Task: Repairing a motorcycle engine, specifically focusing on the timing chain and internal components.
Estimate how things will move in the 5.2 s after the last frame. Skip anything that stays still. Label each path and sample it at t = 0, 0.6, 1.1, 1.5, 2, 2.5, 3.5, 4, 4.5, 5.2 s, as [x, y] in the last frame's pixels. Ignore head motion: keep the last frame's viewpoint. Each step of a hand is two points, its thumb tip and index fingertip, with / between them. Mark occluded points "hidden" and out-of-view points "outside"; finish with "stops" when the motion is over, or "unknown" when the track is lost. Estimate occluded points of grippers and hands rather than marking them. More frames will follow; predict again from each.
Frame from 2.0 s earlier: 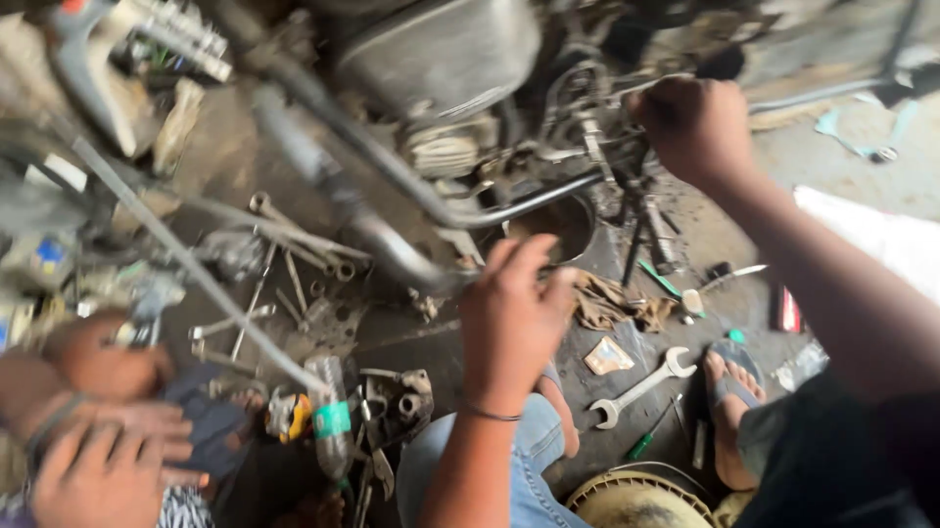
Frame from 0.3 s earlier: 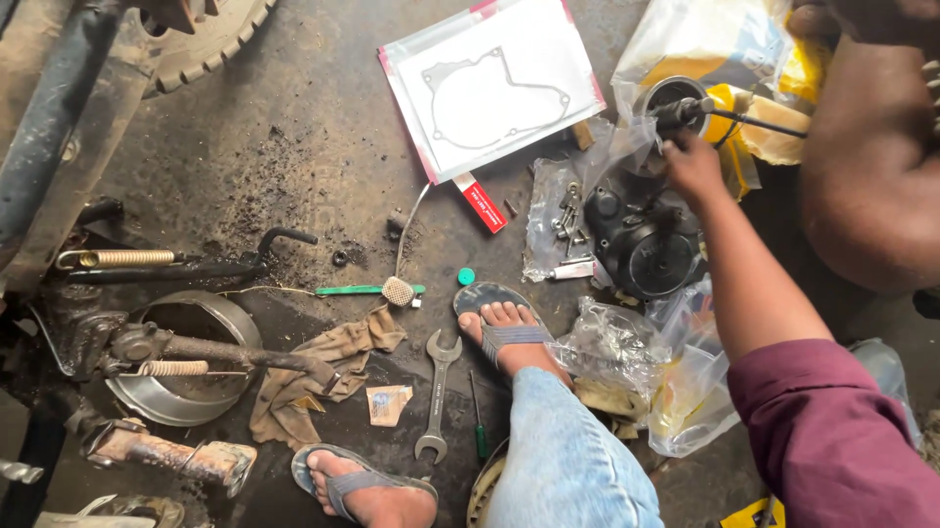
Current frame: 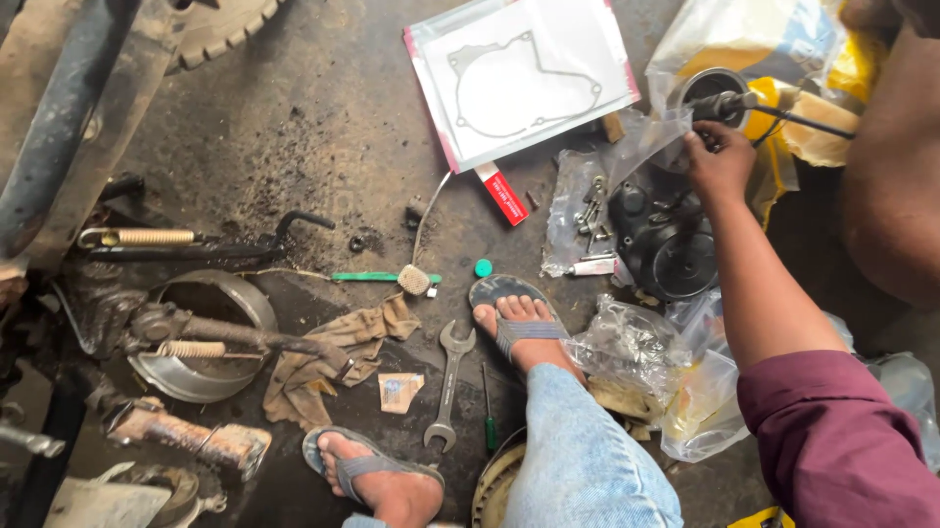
small curved black timing chain guide: hidden [727, 196] outside outside hidden hidden hidden hidden hidden outside
right hand: [685, 138]/[696, 128] [742, 196]/[746, 191] outside outside outside outside outside outside outside outside

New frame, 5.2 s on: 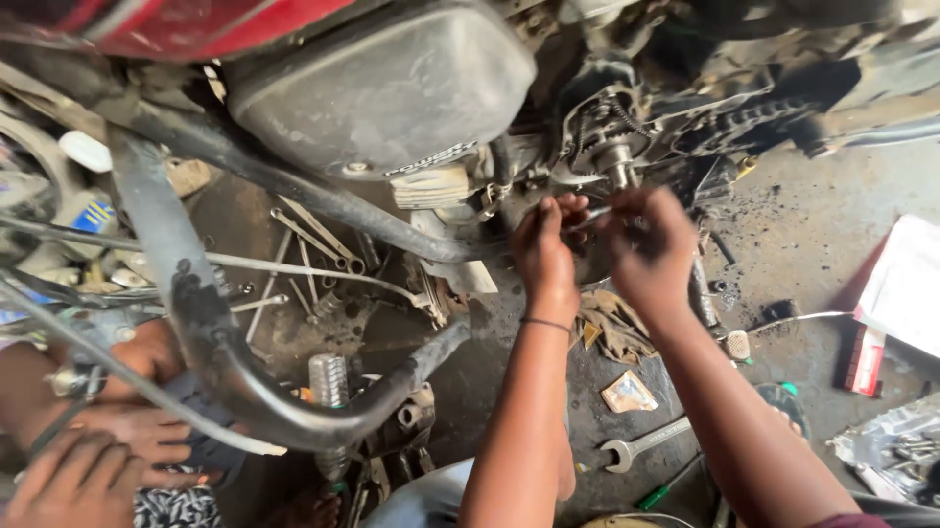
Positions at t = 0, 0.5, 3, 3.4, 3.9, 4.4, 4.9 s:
small curved black timing chain guide: [590, 220] [654, 266] hidden hidden hidden [732, 497] hidden
left hand: [553, 191]/[572, 197] [623, 224]/[636, 231] outside outside outside [734, 518]/[747, 496] [723, 508]/[746, 512]
right hand: [611, 204]/[621, 202] [675, 280]/[673, 257] unknown

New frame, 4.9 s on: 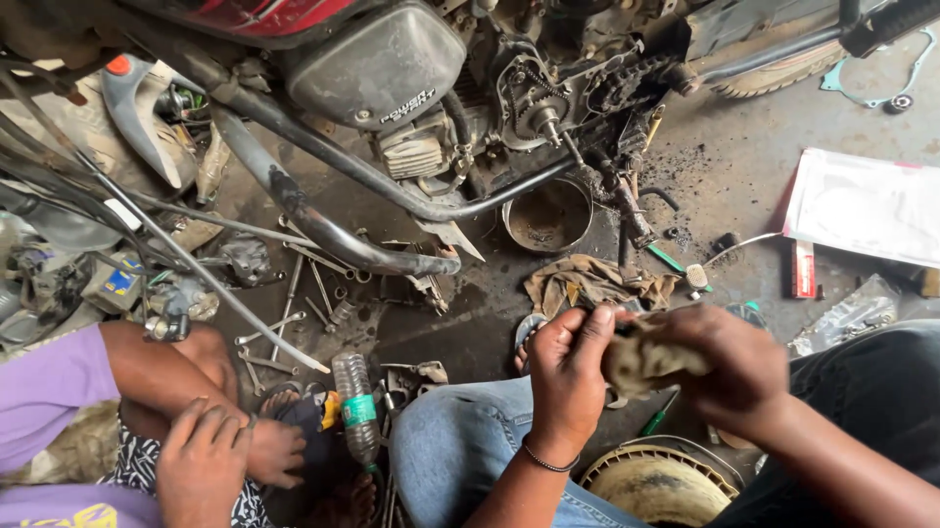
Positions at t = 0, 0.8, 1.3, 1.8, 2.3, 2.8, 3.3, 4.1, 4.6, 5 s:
small curved black timing chain guide: hidden hidden [613, 302] [588, 296] [599, 297] [594, 298] [590, 298] [620, 298] [621, 292] [603, 166]
olive green rag: [646, 359] [678, 331] [659, 358] [743, 303] [778, 309] [695, 332] [673, 445] [664, 420] stops
left hand: [605, 310]/[626, 316] [657, 348]/[662, 333] [625, 319]/[626, 321] [556, 291]/[572, 292] [590, 300]/[607, 294] [654, 354]/[661, 353] [575, 290]/[580, 268] [593, 285]/[616, 284] [607, 282]/[612, 271] [588, 157]/[587, 156]
right hand: [663, 359]/[667, 325] [697, 314]/[702, 273] [649, 346]/[657, 291] [730, 280]/[762, 258] [779, 283]/[796, 271] [681, 307]/[686, 281] [640, 396]/[651, 364] [645, 316]/[639, 305] [639, 310]/[639, 294] [624, 180]/[619, 169]

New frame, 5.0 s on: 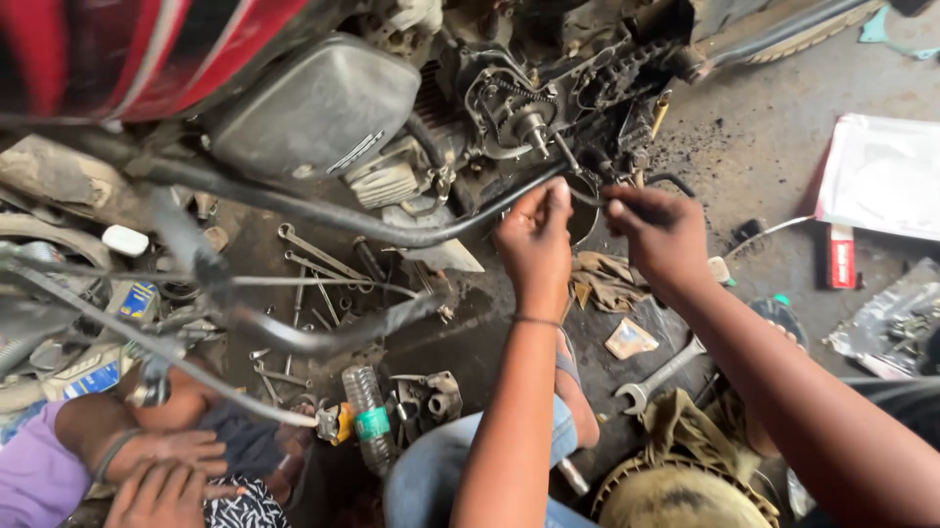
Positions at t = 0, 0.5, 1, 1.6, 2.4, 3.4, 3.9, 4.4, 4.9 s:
small curved black timing chain guide: [586, 197] [536, 108] [533, 103] [531, 106] [530, 103] [527, 108] [524, 112] [523, 108] [513, 110]
left hand: [566, 190]/[567, 185] [526, 112]/[514, 106] [530, 99]/[521, 95] [529, 102]/[519, 105] [528, 101]/[507, 89] [523, 116]/[508, 97] [510, 123]/[507, 102] [497, 135]/[513, 107] [505, 118]/[493, 104]
right hand: [611, 210]/[607, 195] [552, 119]/[557, 107] [545, 118]/[553, 112] [546, 116]/[554, 110] [546, 115]/[558, 113] [543, 115]/[553, 113] [530, 116]/[540, 102] [536, 113]/[543, 103] [533, 113]/[545, 111]

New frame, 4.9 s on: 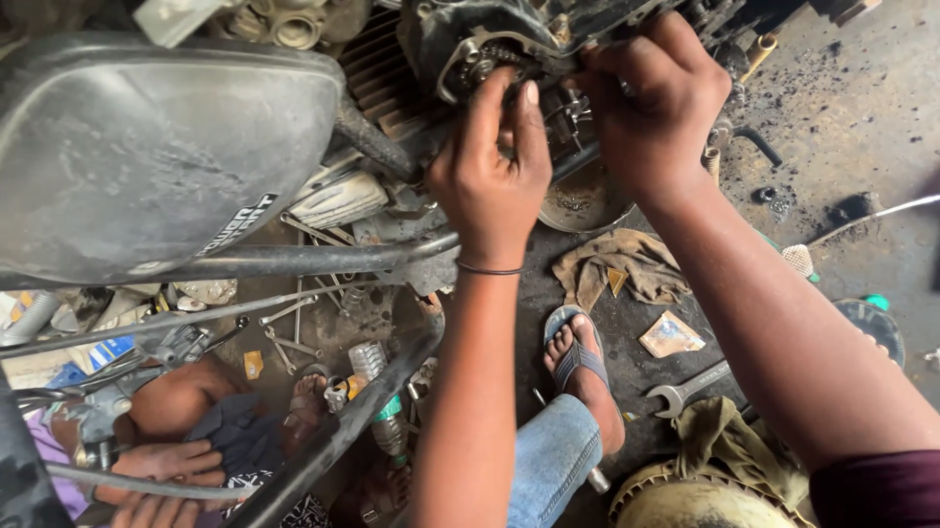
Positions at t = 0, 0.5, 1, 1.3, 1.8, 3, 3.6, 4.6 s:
small curved black timing chain guide: [548, 69] [572, 74] [578, 72] [573, 68] [574, 59] [562, 63] [571, 64] [536, 81]
left hand: [529, 88]/[510, 62] [579, 89]/[557, 74] [583, 84]/[557, 66] [578, 81]/[550, 66] [572, 74]/[548, 73] [573, 69]/[543, 105] [568, 67]/[540, 111] [538, 112]/[526, 108]
right hand: [584, 69]/[604, 71] [601, 72]/[603, 67] [612, 62]/[638, 53] [609, 63]/[636, 57] [616, 63]/[606, 62] [603, 68]/[599, 61] [597, 68]/[606, 58] [576, 71]/[572, 67]

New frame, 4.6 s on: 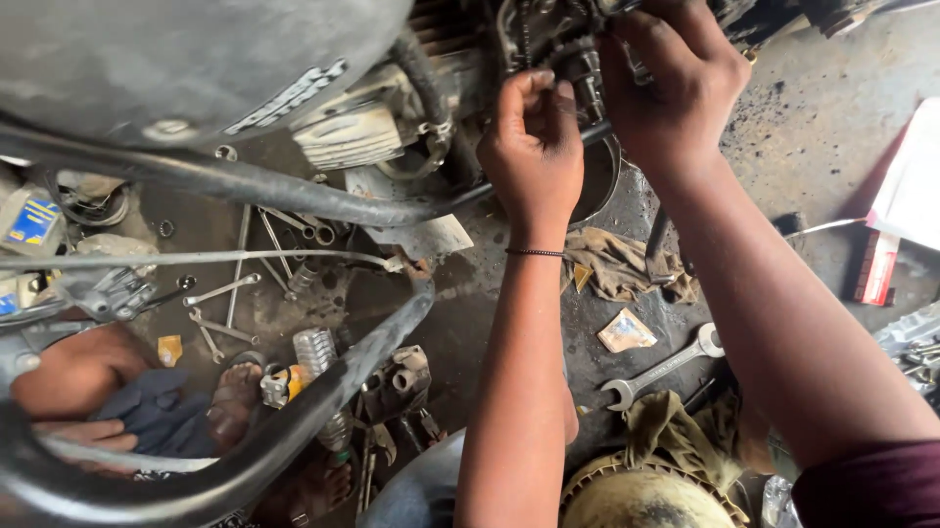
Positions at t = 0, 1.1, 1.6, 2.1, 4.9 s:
small curved black timing chain guide: [573, 47] [600, 44] [610, 47] [620, 49] hidden
left hand: [565, 82]/[552, 78] [597, 63]/[581, 42] [595, 52]/[579, 44] [601, 48]/[580, 49] [608, 471]/[571, 411]
right hand: [617, 39]/[621, 29] [606, 80]/[618, 61] [604, 62]/[613, 48] [627, 60]/[649, 53] unknown

